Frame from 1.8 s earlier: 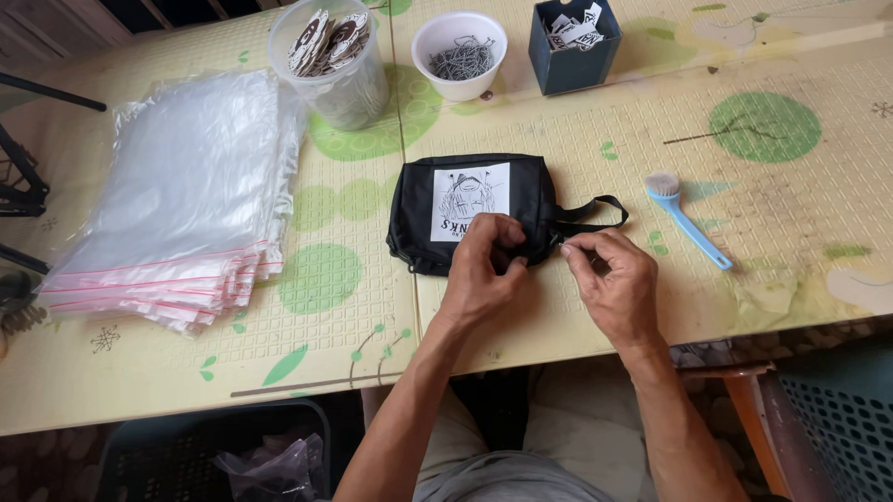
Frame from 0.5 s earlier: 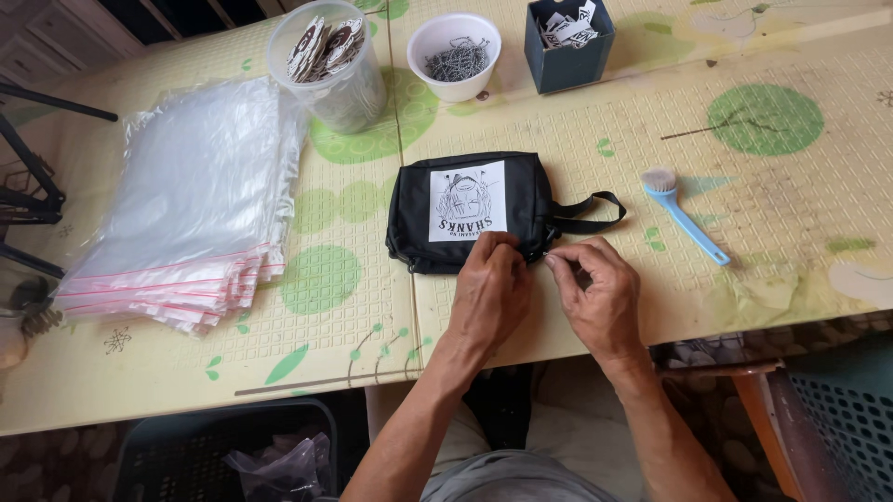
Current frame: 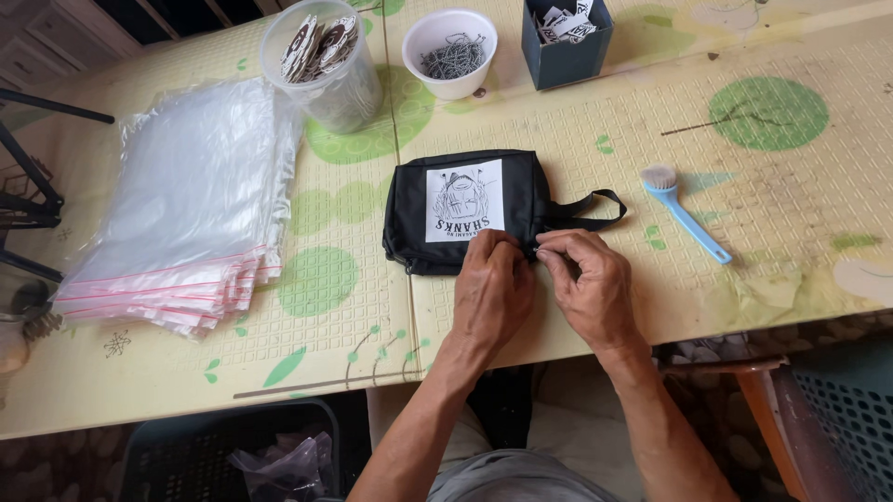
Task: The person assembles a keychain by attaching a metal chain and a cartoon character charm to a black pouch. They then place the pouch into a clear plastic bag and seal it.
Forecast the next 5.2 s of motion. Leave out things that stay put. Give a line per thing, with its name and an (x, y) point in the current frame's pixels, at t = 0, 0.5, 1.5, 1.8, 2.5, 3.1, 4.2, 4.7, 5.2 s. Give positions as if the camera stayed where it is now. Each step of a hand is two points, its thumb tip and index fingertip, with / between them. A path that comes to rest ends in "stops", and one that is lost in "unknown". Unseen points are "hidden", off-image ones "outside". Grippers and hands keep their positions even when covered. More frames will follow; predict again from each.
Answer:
thin gray metal chain: (536, 250) (542, 247) (529, 259) hidden hidden hidden (520, 249) stops
left hand: (520, 265)/(517, 266) (528, 265)/(520, 261) (522, 245)/(509, 236) (519, 256)/(520, 236) (522, 254)/(521, 241) (516, 248)/(516, 234) (511, 251)/(512, 237) (505, 239)/(504, 227) (514, 244)/(502, 230)
right hand: (539, 246)/(537, 249) (547, 251)/(541, 254) (534, 256)/(539, 262) (532, 257)/(539, 262) (532, 257)/(538, 260) (546, 248)/(532, 245) (521, 252)/(519, 249) (524, 249)/(520, 255) (530, 251)/(524, 247)

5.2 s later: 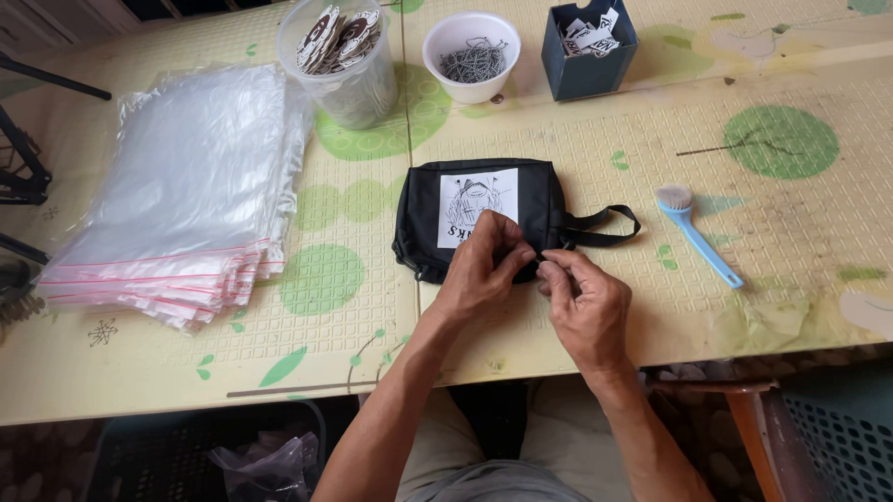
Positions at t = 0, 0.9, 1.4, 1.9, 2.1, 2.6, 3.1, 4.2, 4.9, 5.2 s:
left hand: (530, 255)/(518, 240) (531, 255)/(513, 244) (531, 255)/(511, 243) (523, 244)/(509, 240) (532, 254)/(513, 241) (532, 246)/(514, 242) (532, 251)/(516, 240) (531, 248)/(514, 242) (533, 253)/(522, 242) (510, 218)/(494, 208)
right hand: (547, 263)/(542, 259) (561, 251)/(541, 246) (540, 258)/(542, 254) stops

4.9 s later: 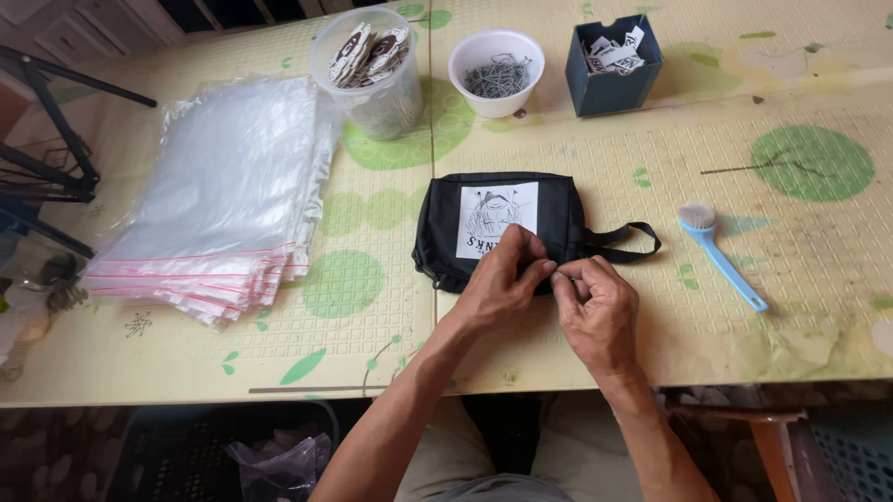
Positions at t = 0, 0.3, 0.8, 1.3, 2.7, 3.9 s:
cartoon character charm: hidden hidden hidden (338, 29) (528, 262) (547, 266)
left hand: (549, 267)/(538, 256) (528, 233)/(512, 222) (358, 58)/(347, 27) (319, 36)/(322, 24) (516, 267)/(518, 263) (535, 275)/(551, 258)

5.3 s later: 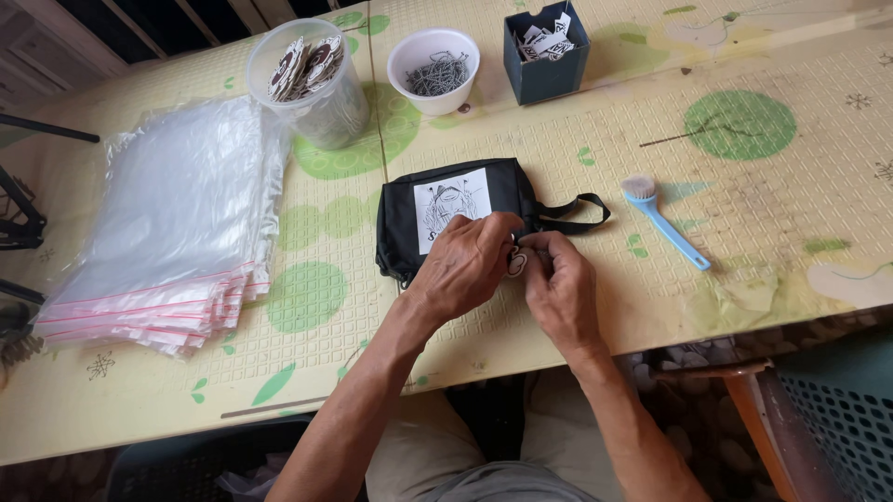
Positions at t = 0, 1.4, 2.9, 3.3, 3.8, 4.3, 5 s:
thin gray metal chain: (518, 241) (519, 243) (539, 250) (532, 248) (523, 245) stops
cartoon character charm: (513, 259) (490, 232) (527, 264) stops
left hand: (508, 246)/(514, 233) (508, 272)/(510, 246) (522, 245)/(521, 242) (520, 246)/(519, 242) (519, 241)/(514, 245) (518, 245)/(512, 247) (511, 250)/(515, 248)
right hand: (531, 252)/(519, 248) (524, 249)/(519, 249) (549, 228)/(542, 230) (539, 237)/(543, 238) (526, 235)/(520, 231) (535, 236)/(529, 238) (530, 246)/(546, 235)

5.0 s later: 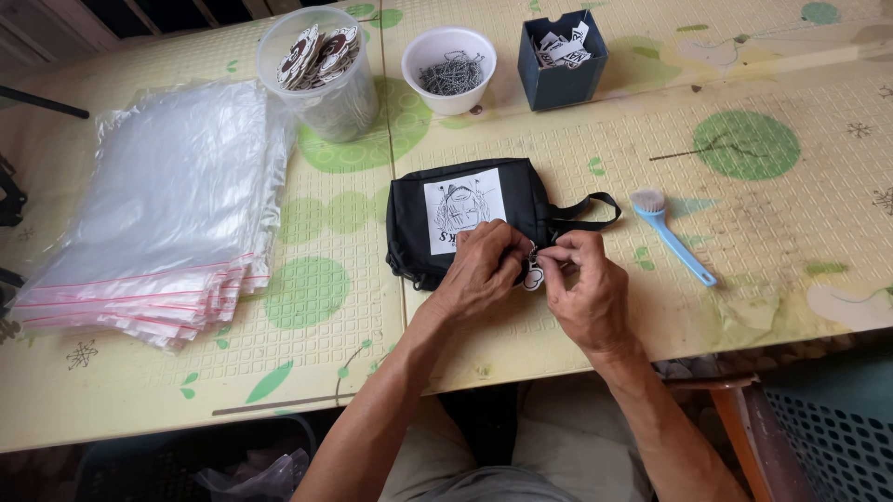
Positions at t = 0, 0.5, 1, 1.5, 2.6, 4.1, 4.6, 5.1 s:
cartoon character charm: (532, 276) (532, 277) (529, 279) (528, 280) (533, 278) (524, 235) (530, 238) (531, 239)
right hand: (541, 254)/(559, 244) (541, 255)/(563, 247) (543, 257)/(564, 248) (545, 268)/(563, 262) (557, 246)/(552, 238) (547, 253)/(541, 254) (565, 265)/(549, 257) (545, 274)/(536, 282)

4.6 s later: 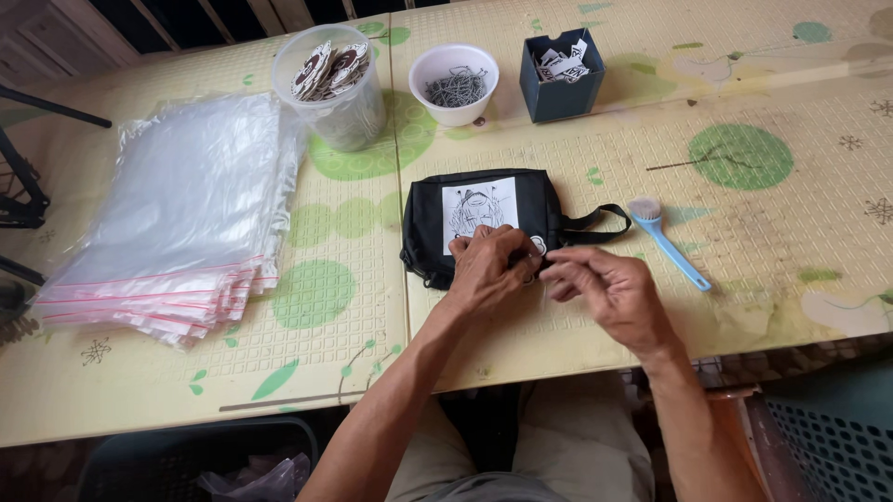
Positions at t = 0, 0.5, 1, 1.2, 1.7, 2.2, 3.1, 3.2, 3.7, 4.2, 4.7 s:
thin gray metal chain: (541, 265) (538, 274) (544, 262) (536, 258) (543, 259) (539, 275) (539, 261) (543, 253) stops
right hand: (562, 267)/(548, 260) (544, 277)/(536, 284) (549, 263)/(550, 255) (536, 254)/(533, 255) (552, 246)/(551, 250) (544, 275)/(543, 272) (548, 259)/(550, 258) (548, 256)/(544, 258) (549, 263)/(546, 261) (549, 257)/(539, 262) (544, 258)/(536, 262)

